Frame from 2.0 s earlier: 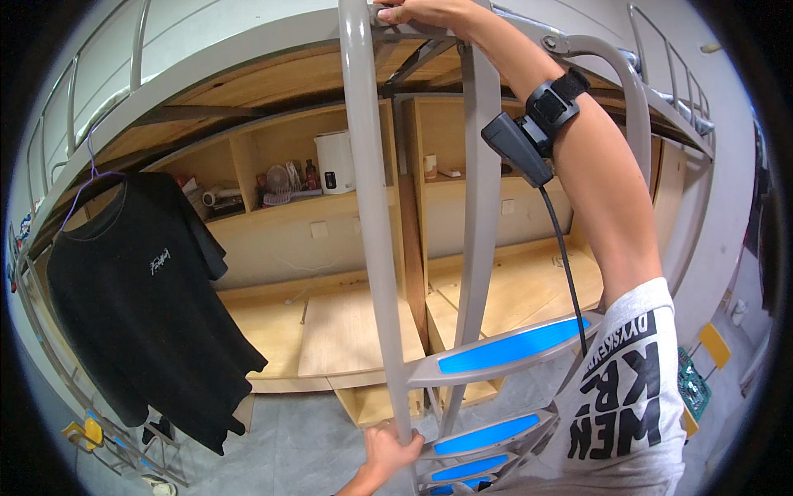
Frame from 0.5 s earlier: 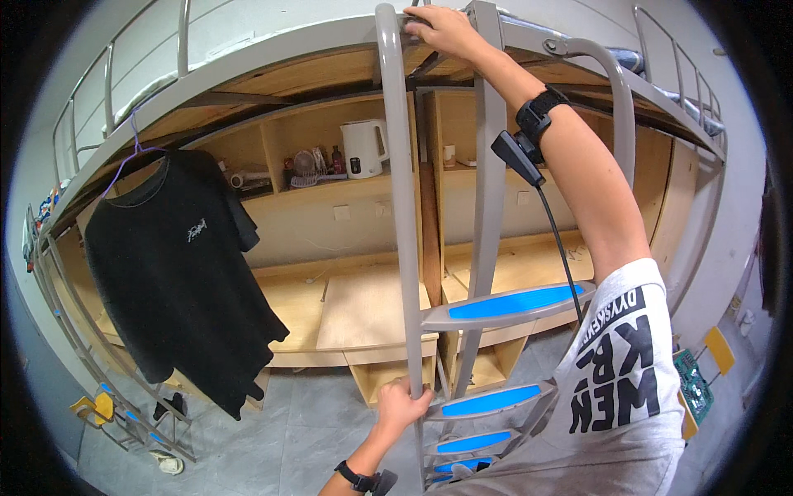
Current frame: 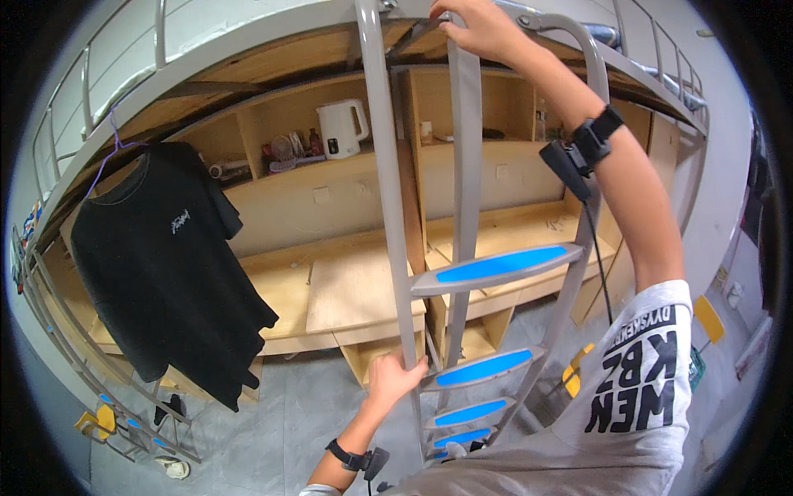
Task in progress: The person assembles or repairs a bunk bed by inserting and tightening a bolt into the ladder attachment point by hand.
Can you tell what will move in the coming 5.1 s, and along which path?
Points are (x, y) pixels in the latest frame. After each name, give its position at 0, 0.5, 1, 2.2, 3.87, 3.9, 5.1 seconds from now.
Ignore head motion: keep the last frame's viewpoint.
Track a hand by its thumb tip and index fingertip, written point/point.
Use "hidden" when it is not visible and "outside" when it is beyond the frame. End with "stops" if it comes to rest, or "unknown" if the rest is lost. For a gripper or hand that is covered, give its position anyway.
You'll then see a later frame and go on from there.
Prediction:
left hand: (427, 359)/(415, 352) (370, 424)/(383, 433) (384, 453)/(408, 455) (426, 283)/(430, 287) (463, 208)/(459, 198) (462, 207)/(459, 198) (467, 205)/(465, 201)

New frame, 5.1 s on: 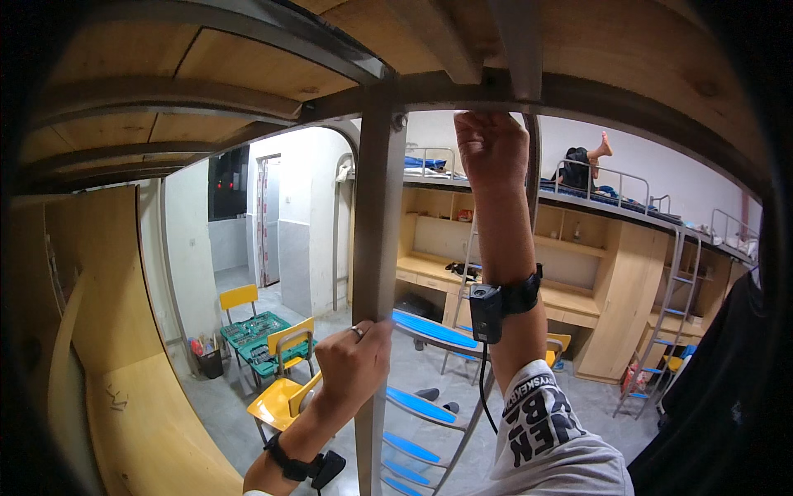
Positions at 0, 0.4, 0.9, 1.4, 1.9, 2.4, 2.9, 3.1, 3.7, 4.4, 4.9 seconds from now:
left hand: (386, 329)/(387, 326) (386, 327)/(388, 324) (390, 330)/(392, 326) (390, 333)/(395, 330) (405, 344)/(411, 341) (416, 348)/(423, 343) (409, 355)/(418, 348) (406, 355)/(413, 349) (398, 346)/(406, 342) (394, 347)/(402, 342) (391, 339)/(397, 335)
right hand: (490, 102)/(493, 96) (492, 106)/(498, 95) (505, 97)/(509, 100) (517, 89)/(514, 105) (535, 97)/(532, 113) (543, 117)/(538, 122) (539, 124)/(529, 116) (533, 122)/(526, 118) (507, 101)/(511, 110) (503, 104)/(501, 112) (506, 101)/(501, 110)

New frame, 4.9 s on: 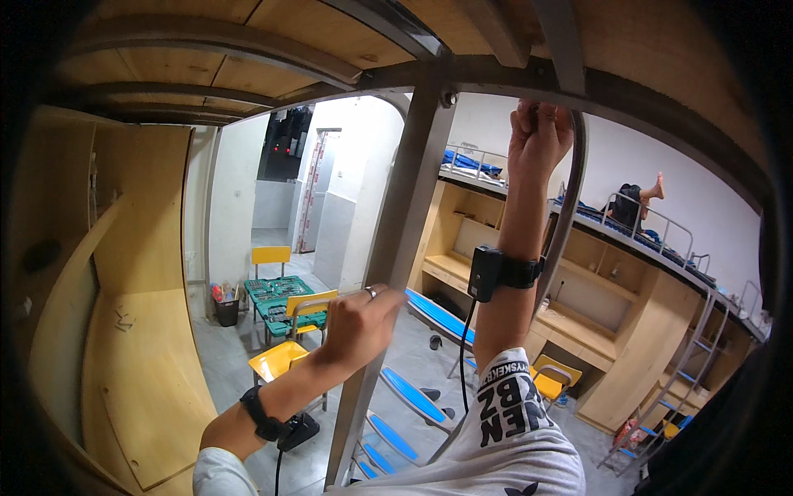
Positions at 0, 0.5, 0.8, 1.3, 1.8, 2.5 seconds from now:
left hand: (394, 299)/(400, 297) (394, 299)/(399, 296) (398, 294)/(401, 291) (311, 352)/(332, 356) (254, 483)/(263, 482) unknown
right hand: (545, 92)/(539, 99) (539, 81)/(533, 93) (537, 93)/(528, 98) (345, 359)/(350, 352) (284, 488)/(271, 485) outside/(295, 495)

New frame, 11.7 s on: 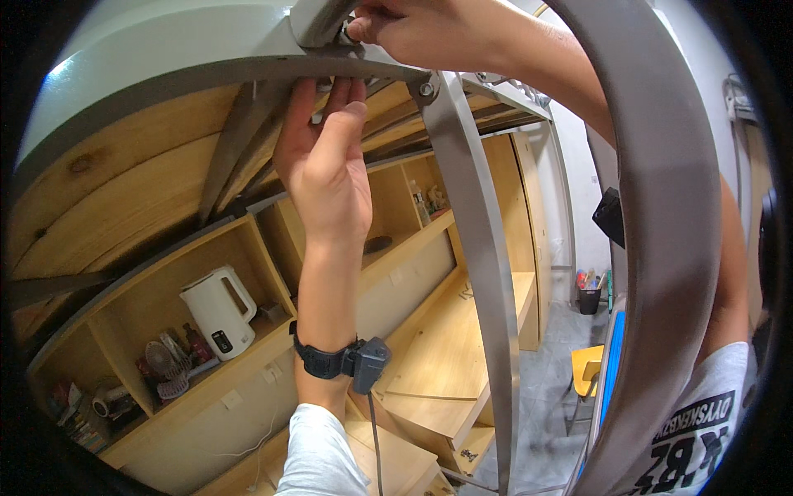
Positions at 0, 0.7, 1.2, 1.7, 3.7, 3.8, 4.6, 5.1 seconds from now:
left hand: (352, 102)/(326, 58) (358, 108)/(333, 54) (369, 129)/(330, 58) (499, 234)/(434, 152) (324, 474)/(325, 469) (325, 474)/(326, 469) (378, 417)/(379, 412) (357, 237)/(342, 217)

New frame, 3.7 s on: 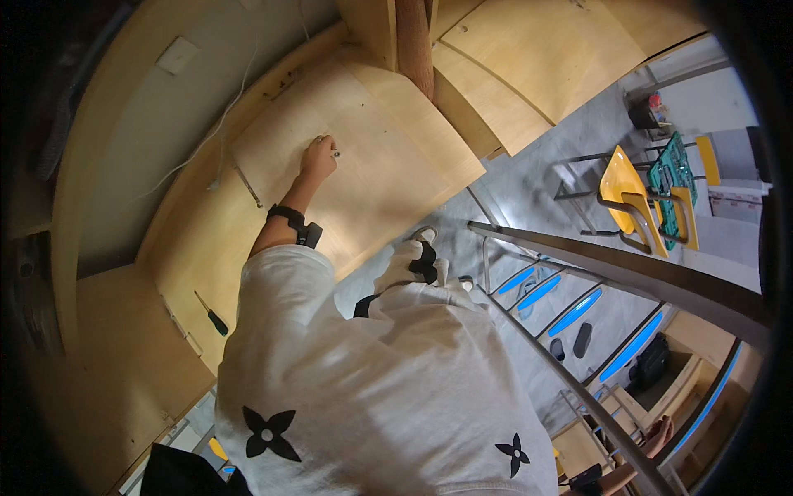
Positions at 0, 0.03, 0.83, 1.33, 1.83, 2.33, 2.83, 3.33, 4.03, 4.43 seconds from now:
left hand: (329, 155)/(331, 148) (330, 155)/(332, 147) (459, 113)/(465, 108) unknown
right hand: (664, 418)/(661, 415) (665, 418)/(662, 415) (711, 425)/(707, 419) unknown

